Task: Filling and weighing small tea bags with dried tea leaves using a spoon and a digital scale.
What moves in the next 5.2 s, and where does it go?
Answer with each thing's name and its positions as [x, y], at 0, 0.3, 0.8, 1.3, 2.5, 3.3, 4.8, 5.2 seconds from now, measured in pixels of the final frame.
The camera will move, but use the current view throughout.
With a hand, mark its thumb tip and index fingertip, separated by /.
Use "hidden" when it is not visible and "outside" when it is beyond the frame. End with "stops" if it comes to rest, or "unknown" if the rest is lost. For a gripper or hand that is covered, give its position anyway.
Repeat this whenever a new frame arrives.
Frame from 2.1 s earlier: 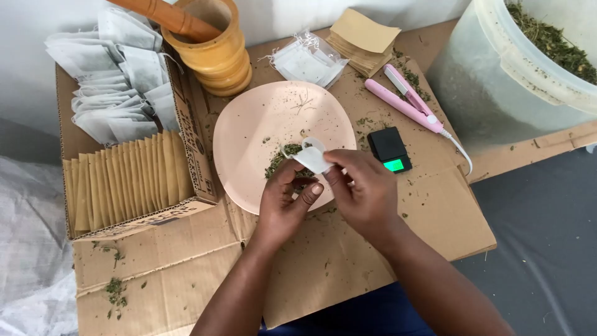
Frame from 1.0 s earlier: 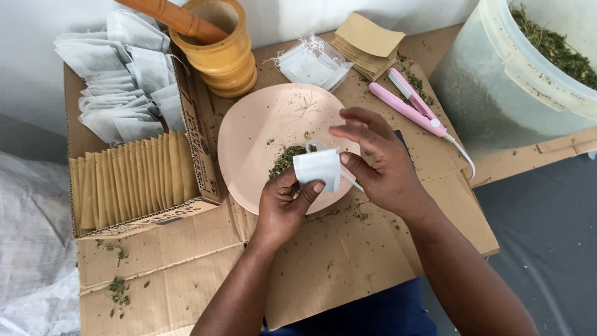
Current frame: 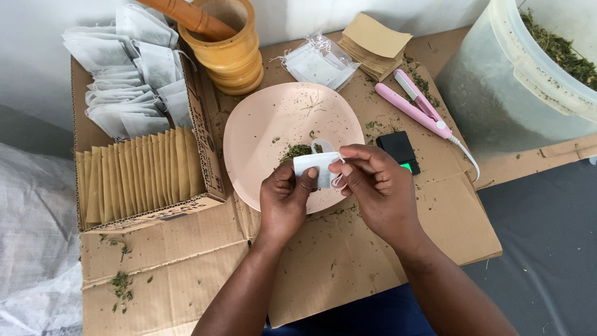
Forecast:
white tea bag: [317, 169] [320, 173] [312, 163] [310, 164] [351, 166] [396, 140] [391, 141] [391, 141]
left hand: [314, 169]/[316, 166] [321, 174]/[323, 167] [309, 166]/[313, 168] [307, 166]/[309, 167] [325, 181]/[324, 162] [308, 170]/[309, 158] [290, 161]/[290, 150] [290, 161]/[290, 150]
right hand: [344, 168]/[341, 152] [336, 168]/[339, 152] [343, 181]/[342, 150] [339, 206]/[327, 195] [370, 145]/[373, 138] [413, 120]/[414, 115] [430, 114]/[423, 113] [429, 115]/[422, 114]

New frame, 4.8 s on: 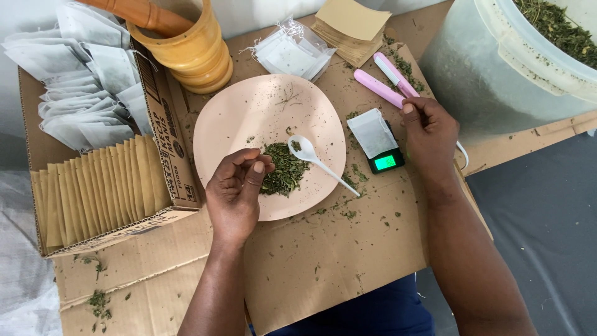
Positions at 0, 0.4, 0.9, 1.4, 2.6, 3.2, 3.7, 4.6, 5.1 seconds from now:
white tea bag: [371, 133] [371, 133] [371, 133] [371, 133] [371, 133] [371, 133] [372, 133] [313, 127] [238, 159]
left hand: [260, 165]/[259, 153] [260, 165]/[259, 153] [262, 165]/[262, 154] [263, 166]/[263, 154] [263, 166]/[264, 154] [263, 166]/[264, 154] [263, 166]/[264, 154] [268, 168]/[248, 143] [232, 158]/[223, 154]
right hand: [411, 101]/[404, 101] [410, 102]/[403, 101] [409, 102]/[403, 102] [410, 102]/[401, 102] [399, 100]/[392, 97] [396, 101]/[382, 107] [392, 102]/[375, 111] [364, 116]/[335, 106] [271, 161]/[250, 144]

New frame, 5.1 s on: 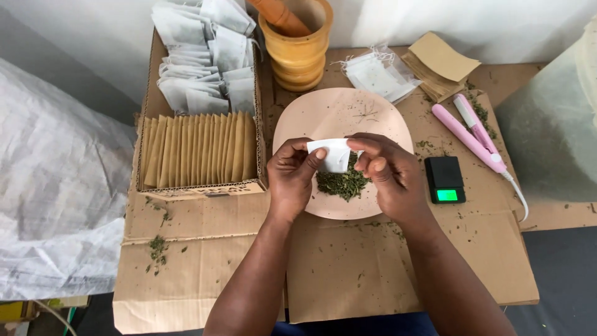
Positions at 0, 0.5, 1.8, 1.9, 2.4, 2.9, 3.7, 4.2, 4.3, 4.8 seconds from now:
white tea bag: [330, 154] [335, 158] [335, 166] [336, 166] [337, 165] [341, 164] [333, 180] [327, 167] [329, 168] [337, 173]
left hand: [323, 152]/[314, 147] [323, 151]/[320, 155] [344, 165]/[337, 152] [341, 163]/[335, 151] [345, 166]/[336, 153] [353, 174]/[343, 146] [340, 180]/[353, 162] [322, 168]/[338, 146] [324, 169]/[339, 146] [333, 174]/[348, 154]
right hand: [378, 162]/[351, 144] [367, 158]/[366, 141] [353, 163]/[352, 152] [352, 164]/[350, 155] [350, 167]/[350, 157] [360, 162]/[361, 159] [344, 183]/[340, 189] [355, 177]/[351, 168] [356, 177]/[351, 166] [344, 179]/[342, 176]

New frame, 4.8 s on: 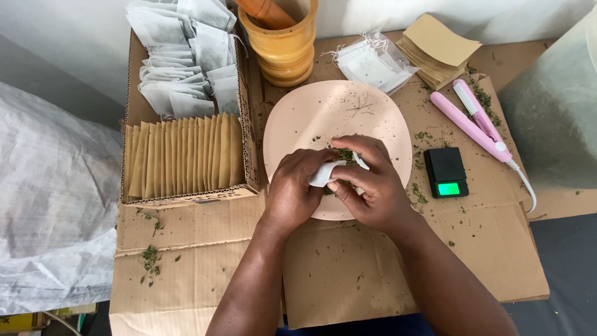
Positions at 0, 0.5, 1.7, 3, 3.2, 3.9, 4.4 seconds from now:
white tea bag: [326, 174] [341, 155] [322, 156] [317, 155] [316, 154] [328, 159] [329, 158]
white plastic spoon: [361, 161] hidden [374, 166] [375, 143] [368, 148] [358, 158] [357, 159]
left hand: [323, 174]/[336, 153] [349, 181]/[335, 137] [310, 167]/[313, 135] [307, 167]/[308, 135] [304, 168]/[307, 135] [314, 174]/[322, 139] [317, 176]/[323, 137]
right hand: [332, 180]/[329, 178] [358, 155]/[356, 147] [371, 142]/[372, 138] [382, 147]/[381, 140] [379, 150]/[373, 143] [370, 161]/[362, 154] [369, 161]/[361, 155]

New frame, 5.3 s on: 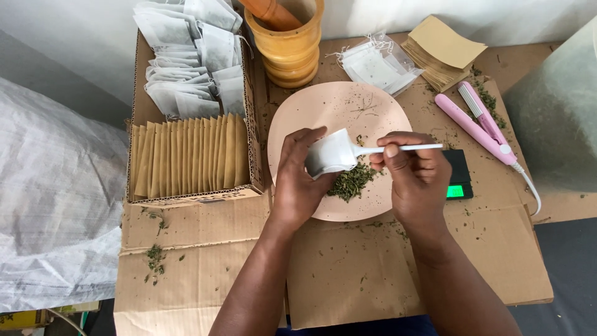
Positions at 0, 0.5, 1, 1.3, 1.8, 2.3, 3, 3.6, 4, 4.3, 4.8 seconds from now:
white plastic spoon: [375, 149] [388, 143] [385, 143] [385, 143] [382, 147] [378, 147] [372, 151] [378, 145] [380, 142] [382, 141] [376, 143]
left hand: [337, 170]/[321, 130] [322, 152]/[310, 128] [313, 151]/[310, 134] [309, 150]/[306, 135] stops
right hand: [388, 145]/[385, 142] [410, 138]/[406, 137] [406, 142]/[405, 141] [406, 144]/[403, 142] [402, 145]/[399, 144] [399, 148]/[396, 146] [386, 150]/[385, 147] [401, 139]/[396, 137] [404, 136]/[400, 135] [408, 133]/[405, 133] [403, 134]/[399, 134]

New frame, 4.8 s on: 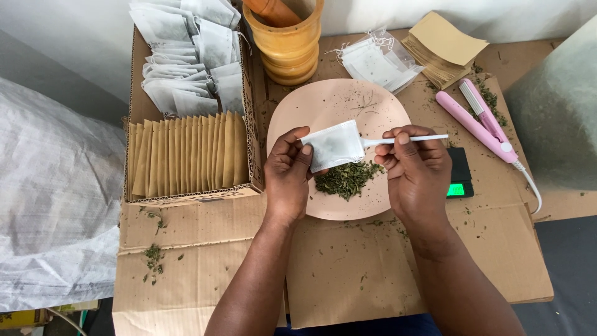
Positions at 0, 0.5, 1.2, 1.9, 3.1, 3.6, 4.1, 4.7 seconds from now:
white tea bag: [334, 146] [327, 142] [324, 141] [315, 135] [320, 136] [338, 144] [332, 152] [327, 159]
white plastic spoon: [378, 142] [386, 137] [392, 134] [393, 138] [349, 194] stops
left hand: [305, 148]/[305, 131] [299, 145]/[299, 130] [296, 145]/[295, 129] [289, 143]/[290, 130] [296, 147]/[296, 135] [317, 154]/[314, 146] [322, 156]/[338, 152] [332, 162]/[333, 154]
right hand: [404, 132]/[400, 132] [416, 128]/[411, 129] [424, 126]/[419, 127] [430, 128]/[428, 128] [415, 207]/[415, 201] [361, 141]/[358, 141] [346, 146]/[346, 144] [348, 150]/[349, 142]

